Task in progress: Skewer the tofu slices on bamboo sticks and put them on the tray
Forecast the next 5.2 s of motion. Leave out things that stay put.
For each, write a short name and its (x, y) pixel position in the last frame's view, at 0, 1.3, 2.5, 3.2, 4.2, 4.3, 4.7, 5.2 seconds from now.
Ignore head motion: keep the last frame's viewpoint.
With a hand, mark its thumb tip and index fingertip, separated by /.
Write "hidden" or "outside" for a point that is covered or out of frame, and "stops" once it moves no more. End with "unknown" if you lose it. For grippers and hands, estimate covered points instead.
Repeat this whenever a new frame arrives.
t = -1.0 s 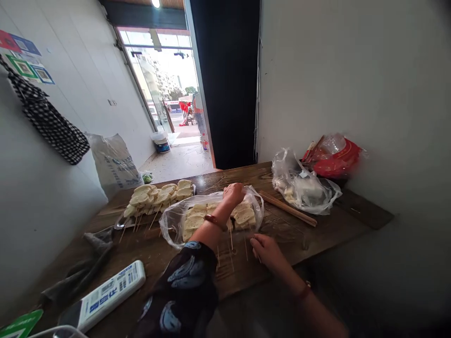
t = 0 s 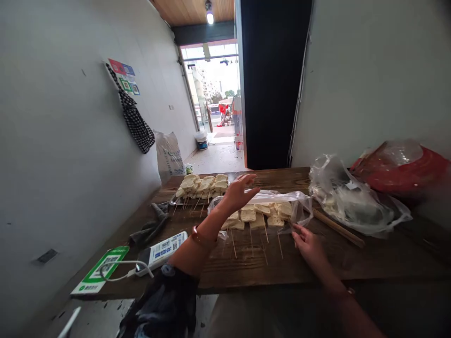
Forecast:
clear plastic bag: (264, 199) hidden hidden (237, 199) (236, 198) stops
bunch of tofu skewers: (190, 182) (188, 187) (192, 170) (237, 232) (235, 220) (236, 217) (252, 212) (243, 206)
right hand: (292, 232)/(288, 226) (186, 199)/(192, 204) (192, 188)/(194, 193) (266, 266)/(264, 274) (256, 245)/(255, 250) (256, 241)/(255, 246) (265, 232)/(265, 237) (247, 225)/(249, 229)

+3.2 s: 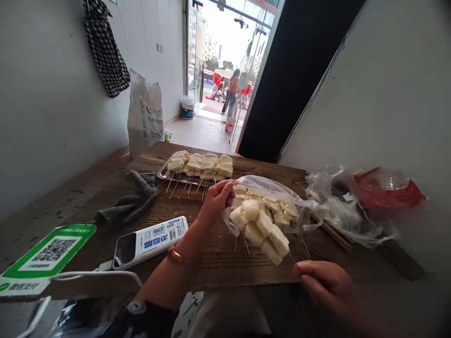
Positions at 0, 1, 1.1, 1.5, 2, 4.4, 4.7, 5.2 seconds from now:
clear plastic bag: (266, 192) (266, 189) (266, 189) (269, 187) (267, 186) hidden (249, 199) (267, 185)
bunch of tofu skewers: (261, 228) (253, 213) (254, 210) (270, 207) (257, 198) hidden hidden (256, 197)
bunch of tofu skewers: (209, 161) (209, 161) (209, 161) (209, 161) (209, 161) (209, 153) (233, 146) (286, 213)
right hand: (301, 273)/(294, 279) (283, 246)/(275, 249) (283, 242)/(275, 245) (290, 233)/(283, 236) (263, 220)/(259, 223) (217, 169)/(217, 176) (241, 170)/(239, 179) (306, 251)/(308, 267)

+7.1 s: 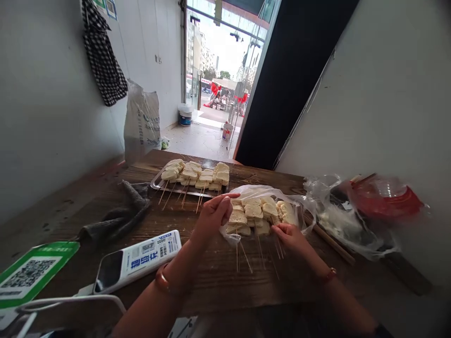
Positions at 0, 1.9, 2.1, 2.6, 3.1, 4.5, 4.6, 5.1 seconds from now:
clear plastic bag: (266, 193) (266, 203) (270, 202) (260, 198) (291, 198) (310, 196) (311, 193) (298, 198)
bunch of tofu skewers: (221, 173) (220, 174) (222, 169) (296, 174) (315, 231) (293, 203) (289, 202) (286, 208)
left hand: (230, 198)/(239, 196) (245, 226)/(244, 237) (245, 224)/(244, 234) (233, 200)/(238, 202) (278, 201)/(282, 181) (312, 184)/(305, 187) (315, 183)/(309, 186) (307, 197)/(303, 187)
right hand: (272, 226)/(275, 237) (218, 183)/(221, 180) (222, 176)/(223, 180) (309, 212)/(302, 218) (329, 269)/(325, 283) (291, 223)/(292, 231) (288, 219)/(288, 229) (289, 220)/(285, 211)

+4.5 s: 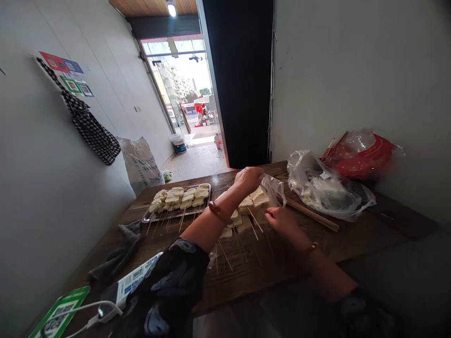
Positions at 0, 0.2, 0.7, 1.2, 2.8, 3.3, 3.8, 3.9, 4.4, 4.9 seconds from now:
clear plastic bag: (268, 186) (266, 183) (257, 192) (225, 210) hidden hidden (229, 206) (233, 210) (225, 206) (231, 202)
bunch of tofu skewers: (259, 197) (255, 198) (259, 202) hidden hidden hidden hidden hidden hidden (249, 209)
bunch of tofu skewers: (159, 200) (159, 200) (159, 200) (159, 200) (158, 208) (160, 204) (154, 179) (169, 173) (250, 187) (228, 228)
left hand: (263, 175)/(263, 180) (264, 174)/(265, 177) (259, 190)/(258, 181) (203, 213)/(207, 207) unknown
right hand: (266, 215)/(268, 222) (262, 213)/(265, 221) (264, 212)/(262, 205) (263, 215)/(261, 209) (150, 222)/(156, 219) (154, 226)/(160, 221) (155, 203)/(161, 208) (170, 201)/(178, 204) (267, 238)/(268, 243) (252, 262)/(257, 274)

